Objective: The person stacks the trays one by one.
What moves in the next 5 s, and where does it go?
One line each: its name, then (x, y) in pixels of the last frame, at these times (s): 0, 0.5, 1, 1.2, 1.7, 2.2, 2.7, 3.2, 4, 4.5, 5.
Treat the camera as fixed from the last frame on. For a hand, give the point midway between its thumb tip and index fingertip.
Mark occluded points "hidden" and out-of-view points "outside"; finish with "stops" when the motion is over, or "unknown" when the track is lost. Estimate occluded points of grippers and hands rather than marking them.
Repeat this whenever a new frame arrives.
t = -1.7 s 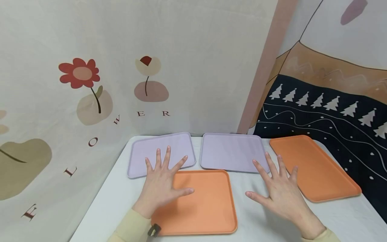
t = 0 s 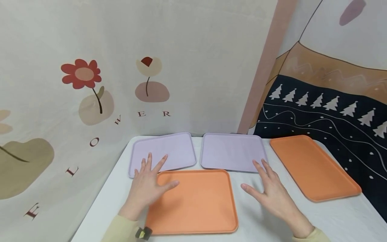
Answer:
left hand: (167, 168) (160, 166) (155, 167) (153, 168) (149, 170) (145, 175) (146, 179) (149, 184) stops
right hand: (244, 172) (242, 173) (240, 173) (239, 174) (235, 177) (230, 183) (229, 186) (228, 190) stops

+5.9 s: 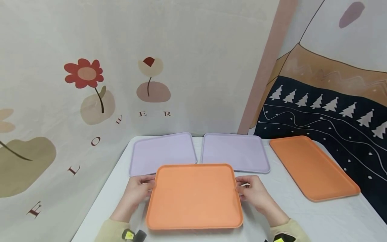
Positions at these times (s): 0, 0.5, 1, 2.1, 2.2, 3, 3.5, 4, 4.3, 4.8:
orange tray: (195, 196) (195, 193) (198, 190) (211, 187) (211, 187) (219, 187) (223, 188) (226, 190) (227, 191) (229, 194)
left hand: (149, 181) (148, 177) (149, 175) (160, 170) (160, 170) (168, 168) (172, 169) (177, 170) (179, 171) (183, 175)
right hand: (231, 185) (231, 182) (236, 178) (250, 175) (251, 175) (260, 176) (263, 178) (265, 180) (266, 182) (266, 186)

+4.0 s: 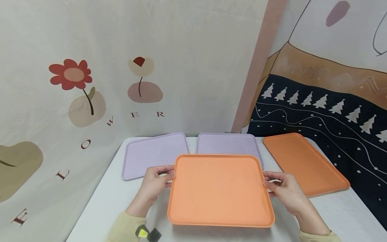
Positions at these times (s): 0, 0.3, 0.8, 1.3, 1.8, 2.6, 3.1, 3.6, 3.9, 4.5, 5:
orange tray: (220, 190) (221, 191) (223, 193) (225, 196) (226, 197) stops
left hand: (170, 171) (172, 172) (176, 176) (178, 180) (180, 182) (181, 182) (182, 183) (181, 183) (182, 183) (180, 180) (181, 166)
right hand: (258, 178) (259, 180) (259, 184) (260, 187) (261, 189) (259, 191) (259, 191) (260, 192) (260, 192) (264, 191) (267, 179)

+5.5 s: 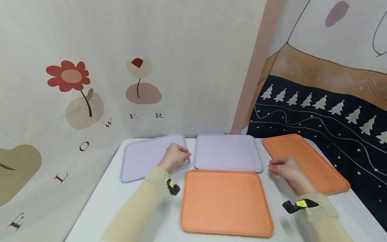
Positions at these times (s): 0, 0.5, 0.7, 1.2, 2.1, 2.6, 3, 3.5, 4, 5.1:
lavender tray: (227, 153) (227, 153) (227, 153) (228, 152) (229, 149) (227, 144) (227, 144) (228, 145) (228, 147) (228, 157)
left hand: (184, 154) (188, 151) (188, 153) (187, 152) (189, 146) (187, 142) (184, 142) (183, 143) (181, 146) (179, 155)
right hand: (265, 166) (261, 159) (260, 158) (257, 158) (259, 154) (259, 149) (260, 148) (262, 148) (264, 151) (266, 163)

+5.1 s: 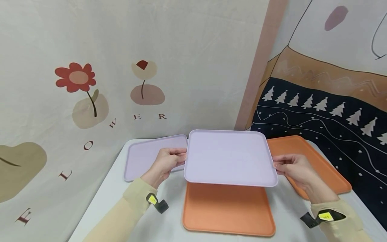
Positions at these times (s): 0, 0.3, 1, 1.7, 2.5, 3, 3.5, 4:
lavender tray: (230, 157) (229, 160) (227, 166) (227, 175) (227, 186) (228, 191) (227, 196) (227, 198)
left hand: (181, 155) (180, 157) (178, 163) (177, 173) (177, 185) (177, 188) (178, 193) (179, 196)
right hand: (267, 164) (267, 167) (266, 174) (266, 182) (266, 192) (267, 198) (266, 204) (266, 206)

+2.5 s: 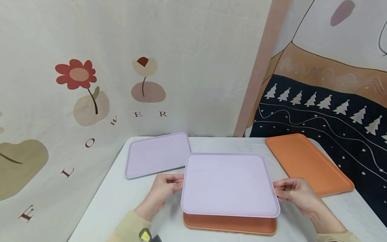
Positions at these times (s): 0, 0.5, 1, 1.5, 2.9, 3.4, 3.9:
lavender tray: (229, 184) (229, 190) (228, 194) (228, 197) stops
left hand: (178, 183) (178, 186) (179, 191) (180, 193) stops
right hand: (267, 191) (268, 197) (267, 203) (267, 205) stops

